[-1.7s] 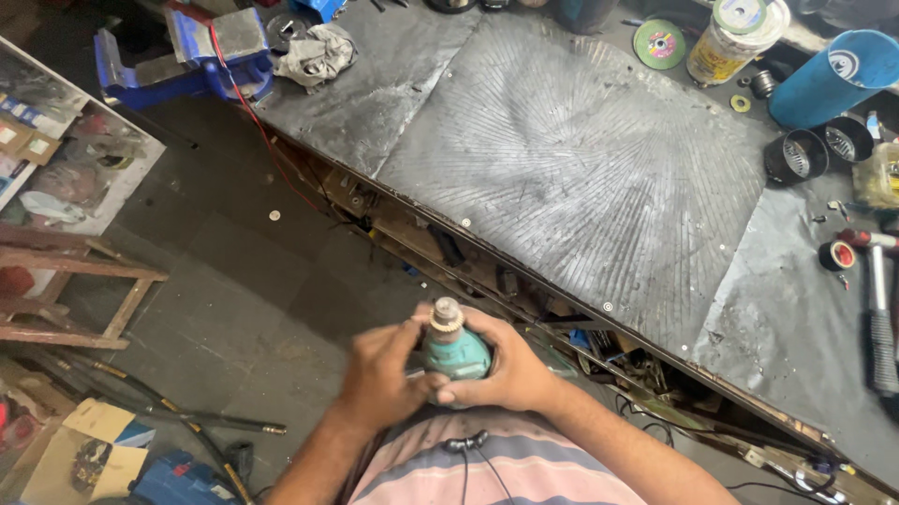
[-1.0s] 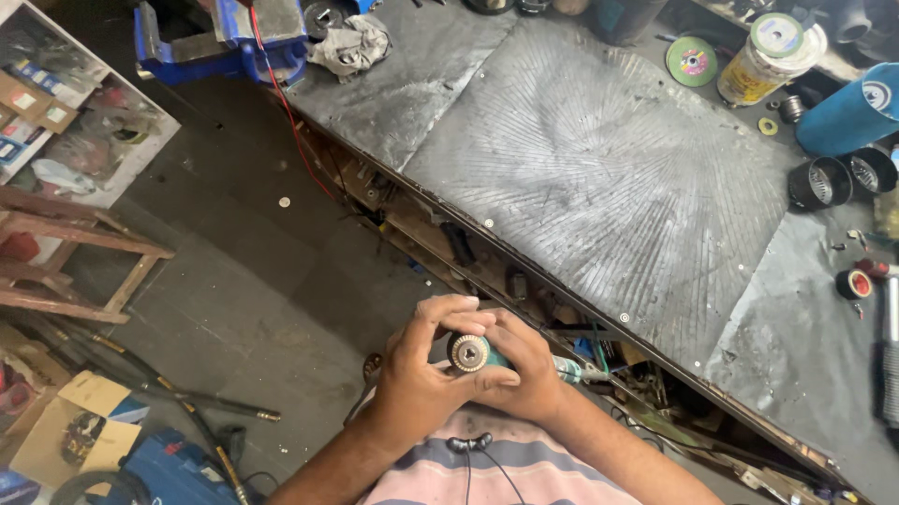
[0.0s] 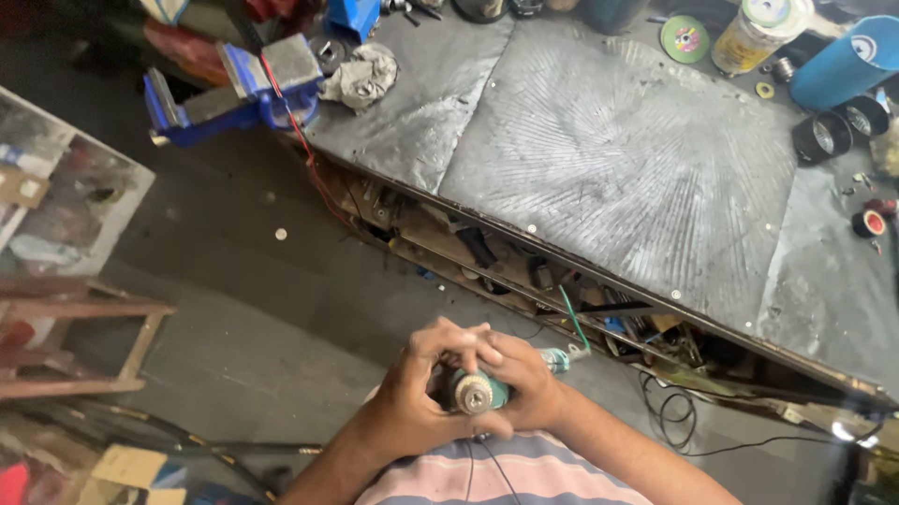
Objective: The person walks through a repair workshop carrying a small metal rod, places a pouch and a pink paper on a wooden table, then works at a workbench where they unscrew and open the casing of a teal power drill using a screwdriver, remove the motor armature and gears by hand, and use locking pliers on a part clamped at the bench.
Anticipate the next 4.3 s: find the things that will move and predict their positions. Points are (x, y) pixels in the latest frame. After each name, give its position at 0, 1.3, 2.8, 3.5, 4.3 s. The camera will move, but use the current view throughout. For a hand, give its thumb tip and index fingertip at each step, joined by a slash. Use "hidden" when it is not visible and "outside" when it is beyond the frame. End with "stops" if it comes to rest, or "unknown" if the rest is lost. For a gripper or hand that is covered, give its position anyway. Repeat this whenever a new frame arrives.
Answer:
teal power drill: (475, 389) (506, 369) (680, 229) (660, 240) (674, 231)
left hand: (502, 442)/(480, 336) (493, 343)/(494, 249) (661, 252)/(666, 201) (648, 219)/(612, 181) (671, 247)/(675, 185)
right hand: (461, 426)/(474, 354) (478, 383)/(495, 333) (724, 263)/(739, 247) stops

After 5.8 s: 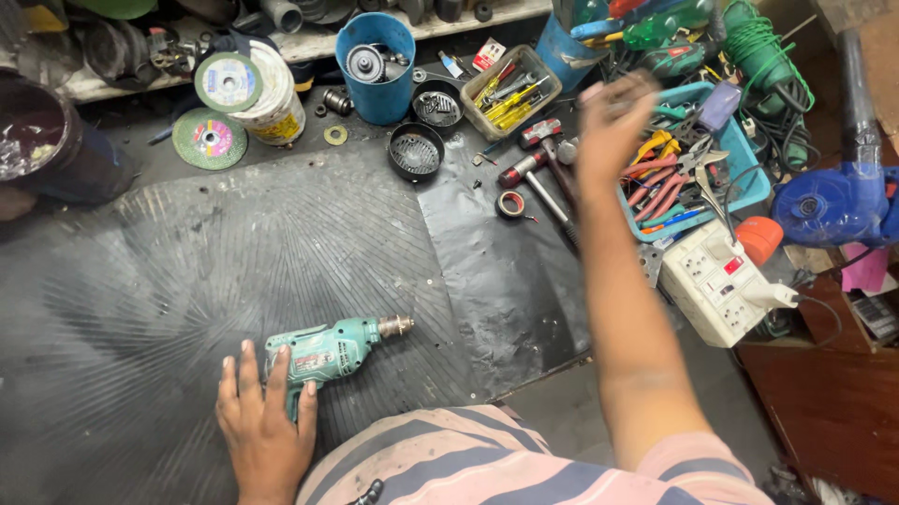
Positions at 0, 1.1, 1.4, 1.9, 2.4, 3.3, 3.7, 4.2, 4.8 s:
teal power drill: (323, 353) (326, 353) (325, 353) (325, 351) (321, 352) (324, 363) (321, 346) (319, 353) (297, 375)
green screwdriver handle: hidden hidden hidden hidden (476, 296) hidden hidden (232, 316) (247, 311)
yellow screwdriver shaft: hidden hidden hidden (644, 162) (313, 357) hidden hidden hidden (258, 338)
left hand: (311, 388)/(284, 349) (313, 385)/(282, 347) (313, 385)/(282, 345) (314, 382)/(283, 346) (312, 381)/(242, 352) (310, 399)/(283, 361) (310, 393)/(302, 348) (303, 396)/(292, 349) (293, 335)/(301, 325)
right hand: (596, 82)/(626, 72) (684, 47)/(716, 11) (664, 27)/outside (876, 109)/(832, 130) (479, 310)/(426, 340) (41, 386)/(100, 413) (153, 330)/(175, 373) (134, 350)/(157, 355) (210, 370)/(199, 353)

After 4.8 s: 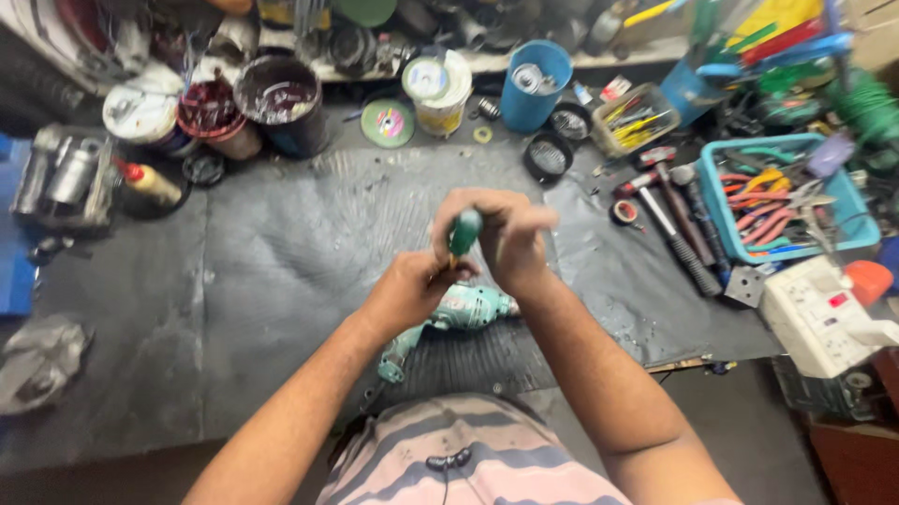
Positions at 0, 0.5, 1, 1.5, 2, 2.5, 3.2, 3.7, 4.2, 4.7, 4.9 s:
green screwdriver handle: (465, 231) (437, 247) (489, 214) (475, 230) (467, 211) (363, 175) (468, 248) stops
yellow screwdriver shaft: (452, 262) (439, 275) (463, 249) (457, 260) (451, 254) (405, 250) (395, 300) stops
left hand: (459, 275)/(465, 269) (456, 293)/(465, 274) (460, 268)/(446, 252) (454, 272)/(440, 258) (452, 279)/(457, 263) (428, 271)/(419, 260) (391, 396)/(372, 380) (391, 396)/(371, 395) (384, 344)/(374, 335) (438, 292)/(435, 286) (439, 290)/(434, 285)
right hand: (504, 233)/(452, 243) (436, 272)/(453, 259) (450, 256)/(453, 239) (447, 260)/(450, 239) (444, 259)/(435, 236) (456, 249)/(450, 217) (404, 358)/(379, 346) (408, 366)/(382, 351) (477, 314)/(475, 298) (514, 331)/(517, 301) (506, 330)/(509, 296)

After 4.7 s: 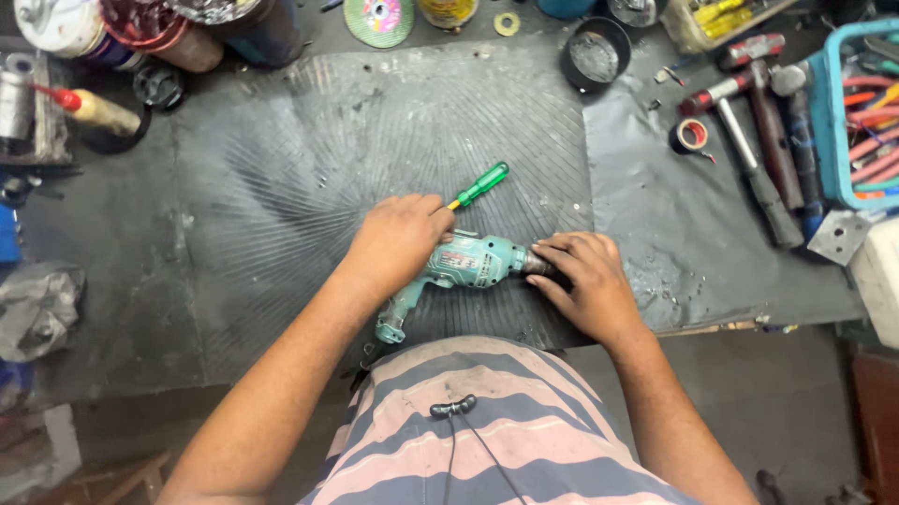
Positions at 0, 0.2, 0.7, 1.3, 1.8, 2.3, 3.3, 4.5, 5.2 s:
teal power drill: (457, 262) (458, 262) (467, 265) (454, 273) (445, 278) (437, 277) (454, 279) stops
green screwdriver handle: (483, 184) (483, 184) (483, 184) (483, 184) (483, 184) (489, 198) (606, 148) stops
yellow screwdriver shaft: (452, 206) (452, 206) (452, 206) (452, 206) (452, 206) (398, 250) (552, 232) (594, 275) (600, 248)
left hand: (444, 238)/(440, 230) (445, 236)/(438, 231) (503, 297)/(507, 238) (512, 292)/(507, 276) (456, 309)/(458, 259) (333, 297)/(319, 261) (470, 312)/(471, 245) (466, 317)/(459, 248) (455, 318)/(458, 254)
right hand: (534, 283)/(539, 249) (524, 282)/(530, 243) (524, 280)/(527, 246) (527, 293)/(532, 264) (513, 276)/(515, 231) (490, 209)/(483, 187) (563, 253)/(535, 238) (579, 277)/(573, 267) (565, 263)/(576, 248)

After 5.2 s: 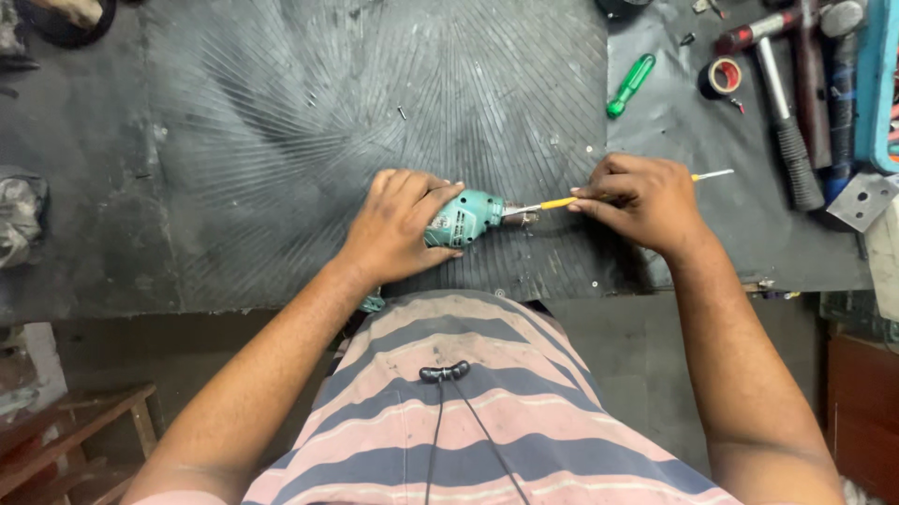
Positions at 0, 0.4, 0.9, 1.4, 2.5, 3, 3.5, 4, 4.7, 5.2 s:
teal power drill: (449, 222) (454, 226) (449, 227) (450, 215) (457, 214) (460, 213) (461, 207) (464, 204) stops
green screwdriver handle: (631, 84) (631, 84) (631, 84) (631, 84) (631, 84) (631, 84) (643, 76) (536, 297) (460, 310) (432, 296)
yellow screwdriver shaft: (615, 192) (548, 192) (591, 127) (458, 249) (394, 297) (382, 299) (465, 262) (465, 257) (316, 340) (332, 322)
left hand: (452, 259)/(461, 189) (456, 260)/(463, 190) (426, 230)/(438, 180) (440, 262)/(448, 244) (442, 253)/(456, 256) (436, 255)/(456, 256) (450, 248)/(456, 253) (450, 244)/(461, 251) (458, 245)/(463, 252) (461, 248)/(465, 250)
right hand: (575, 208)/(587, 193) (554, 206)/(555, 192) (587, 192)/(585, 180) (467, 248)/(461, 249) (457, 320)/(452, 300) (483, 293)/(469, 304) (640, 50)/(658, 60) (623, 344)/(608, 332) (475, 316)/(472, 302) (460, 328)/(458, 310)

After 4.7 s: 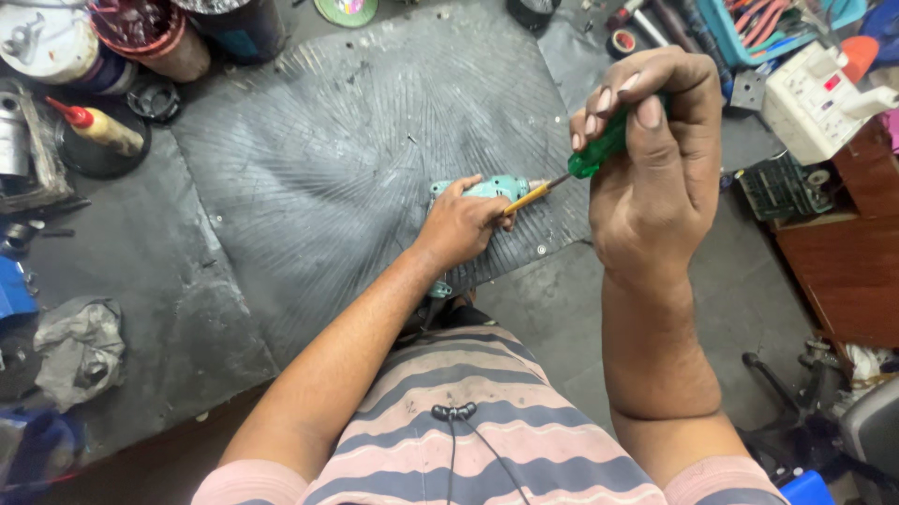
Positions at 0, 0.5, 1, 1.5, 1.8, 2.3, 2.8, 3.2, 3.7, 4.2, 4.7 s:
green screwdriver handle: (607, 142) (566, 168) (577, 186) (588, 202) (538, 218) (536, 193) (583, 168) (544, 150) (550, 199) (641, 16) (501, 92)
yellow screwdriver shaft: (528, 198) (528, 196) (516, 208) hidden hidden hidden (532, 196) (513, 195) (510, 209) (610, 126) (556, 119)
left hand: (498, 219)/(505, 221) (501, 220)/(506, 220) (498, 226)/(506, 222) (503, 239)/(520, 232) (505, 221)/(502, 200) (508, 233)/(503, 211) (503, 231)/(520, 195) (504, 223)/(498, 203) (489, 227)/(482, 212) (492, 229)/(484, 224) (487, 219)/(484, 218)
right hand: (647, 96)/(632, 105) (619, 140)/(604, 144) (584, 160)/(558, 187) (622, 174)/(557, 215) (481, 249)/(503, 192) (515, 200)/(509, 186) (528, 209)/(507, 186) (530, 193)/(513, 184) (524, 222)/(517, 196) (605, 123)/(593, 111) (565, 133)/(561, 115)

